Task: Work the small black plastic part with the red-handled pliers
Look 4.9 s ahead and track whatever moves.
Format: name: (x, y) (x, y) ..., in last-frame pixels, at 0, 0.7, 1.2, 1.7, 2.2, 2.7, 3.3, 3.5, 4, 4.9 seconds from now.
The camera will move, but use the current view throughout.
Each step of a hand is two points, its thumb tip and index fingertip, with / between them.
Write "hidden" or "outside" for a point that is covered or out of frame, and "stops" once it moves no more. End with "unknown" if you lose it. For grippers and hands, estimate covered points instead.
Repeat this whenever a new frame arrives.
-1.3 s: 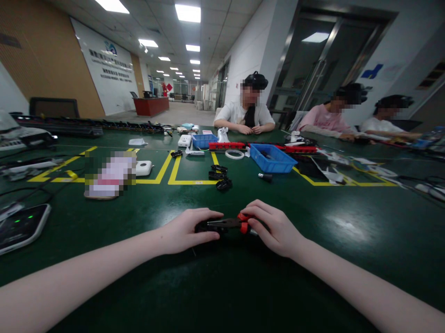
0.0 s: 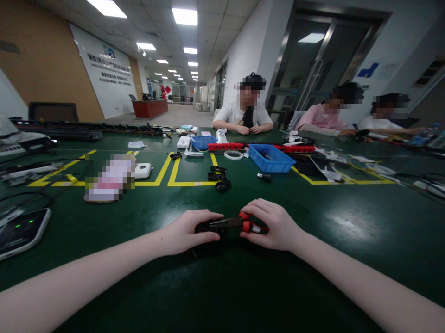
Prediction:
left hand: (218, 236)/(226, 218) (218, 237)/(226, 217) (218, 235)/(225, 216) (218, 235)/(225, 216) (219, 234)/(224, 214) (218, 235)/(224, 216) (218, 237)/(224, 216) (218, 236)/(224, 217) (213, 228)/(218, 211) (220, 248)/(215, 216)

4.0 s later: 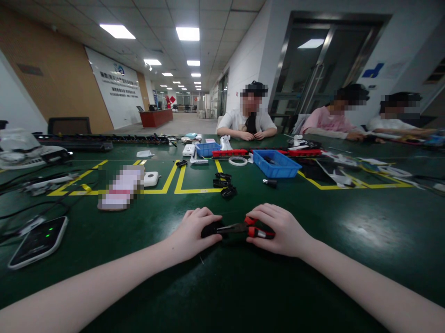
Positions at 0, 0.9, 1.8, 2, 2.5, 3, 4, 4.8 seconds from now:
small black plastic part: (213, 230) (212, 238) (210, 243) (212, 243) (212, 240) stops
left hand: (220, 236)/(224, 219) (227, 257)/(222, 224) (216, 256)/(227, 210) (217, 254)/(229, 214) (220, 255)/(225, 208) (220, 246)/(225, 207) (222, 249)/(229, 225) (218, 249)/(229, 220)

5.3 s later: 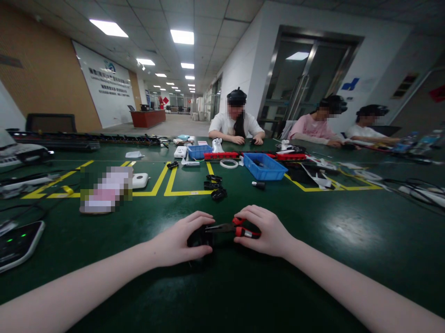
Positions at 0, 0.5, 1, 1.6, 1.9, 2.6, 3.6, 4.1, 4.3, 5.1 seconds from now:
left hand: (209, 249)/(218, 225) (211, 262)/(214, 229) (211, 263)/(205, 240) (210, 248)/(205, 238) (211, 248)/(204, 240) (211, 252)/(205, 239) (211, 260)/(204, 243) (212, 254)/(203, 242) (211, 253)/(203, 242) (210, 249)/(204, 242)

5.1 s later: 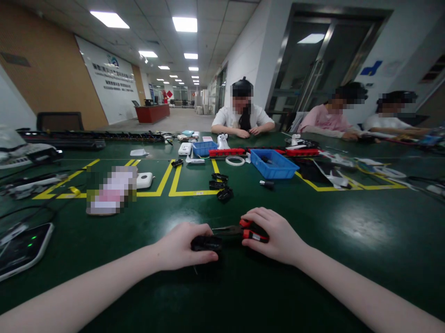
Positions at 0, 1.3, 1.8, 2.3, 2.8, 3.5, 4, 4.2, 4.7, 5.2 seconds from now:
red-handled needle-nose pliers: (241, 230) (246, 229) (244, 229) (247, 224) (248, 223) (242, 238) stops
left hand: (217, 257)/(211, 249) (215, 264)/(211, 247) (215, 258)/(219, 243) (213, 254)/(221, 237) (216, 258)/(214, 241) (217, 260)/(212, 243) (216, 259)/(212, 244) (216, 258)/(212, 244) stops
right hand: (243, 241)/(241, 221) (257, 246)/(247, 213) (257, 242)/(250, 218) (252, 235)/(254, 216) (253, 235)/(254, 214) (250, 245)/(246, 221) (249, 248)/(244, 219) (247, 251)/(246, 226) (248, 254)/(247, 228) (248, 254)/(247, 230)

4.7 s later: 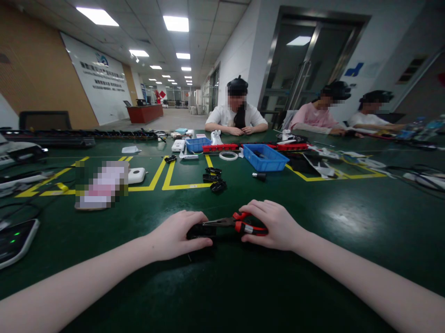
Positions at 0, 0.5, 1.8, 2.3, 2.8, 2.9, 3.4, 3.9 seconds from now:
red-handled needle-nose pliers: (236, 222) (235, 224) (238, 219) (237, 218) (238, 217) (238, 216) (238, 217) (242, 214)
small black plastic part: (201, 232) (200, 234) (203, 229) (203, 229) (201, 224) (200, 223) stops
left hand: (212, 239)/(207, 232) (212, 244)/(207, 234) (211, 238)/(210, 228) (208, 236)/(215, 224) (195, 230)/(212, 211) (192, 227)/(211, 208) (188, 217)/(208, 204) (200, 218)/(207, 203)
right hand: (241, 238)/(240, 213) (241, 238)/(240, 216) (246, 233)/(242, 205) (246, 228)/(243, 203) (247, 226)/(244, 202) (247, 226)/(244, 201) (246, 227)/(243, 202) (249, 224)/(246, 199)

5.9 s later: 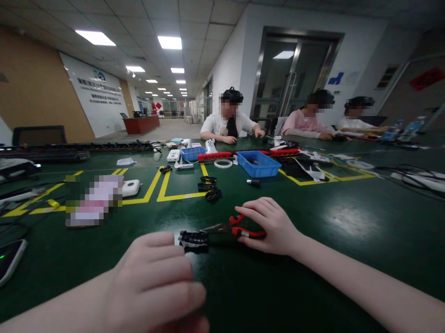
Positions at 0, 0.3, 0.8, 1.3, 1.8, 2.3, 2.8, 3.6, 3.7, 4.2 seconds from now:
small black plastic part: (194, 241) (195, 242) (191, 234) (188, 231) (189, 229) (189, 232) (188, 237) stops
left hand: (184, 295)/(189, 286) (193, 254)/(204, 248) (188, 239)/(204, 237) (192, 232)/(194, 220) (188, 233)/(197, 210) (195, 240)/(201, 208) (193, 251)/(203, 209) (194, 248)/(205, 234) stops

